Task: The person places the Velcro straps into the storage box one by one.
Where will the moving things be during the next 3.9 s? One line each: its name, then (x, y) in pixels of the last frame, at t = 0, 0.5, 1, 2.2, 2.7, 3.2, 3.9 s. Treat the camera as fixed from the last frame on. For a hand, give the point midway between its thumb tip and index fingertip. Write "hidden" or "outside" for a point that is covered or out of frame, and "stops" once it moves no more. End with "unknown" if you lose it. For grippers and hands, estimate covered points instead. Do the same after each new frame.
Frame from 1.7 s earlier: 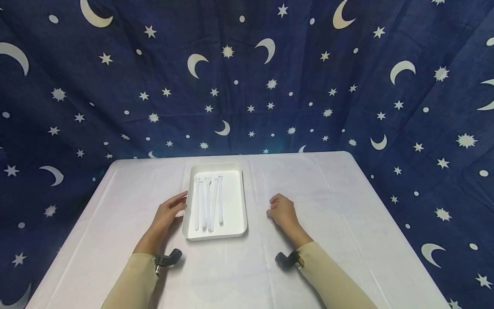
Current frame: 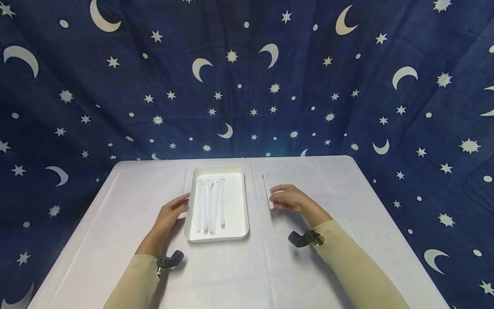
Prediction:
white Velcro strap: (268, 191) (258, 193) (245, 195) (230, 199) (226, 202) (224, 204) (224, 206)
right hand: (272, 197) (262, 197) (247, 201) (235, 206) (233, 210) (230, 216) (228, 217)

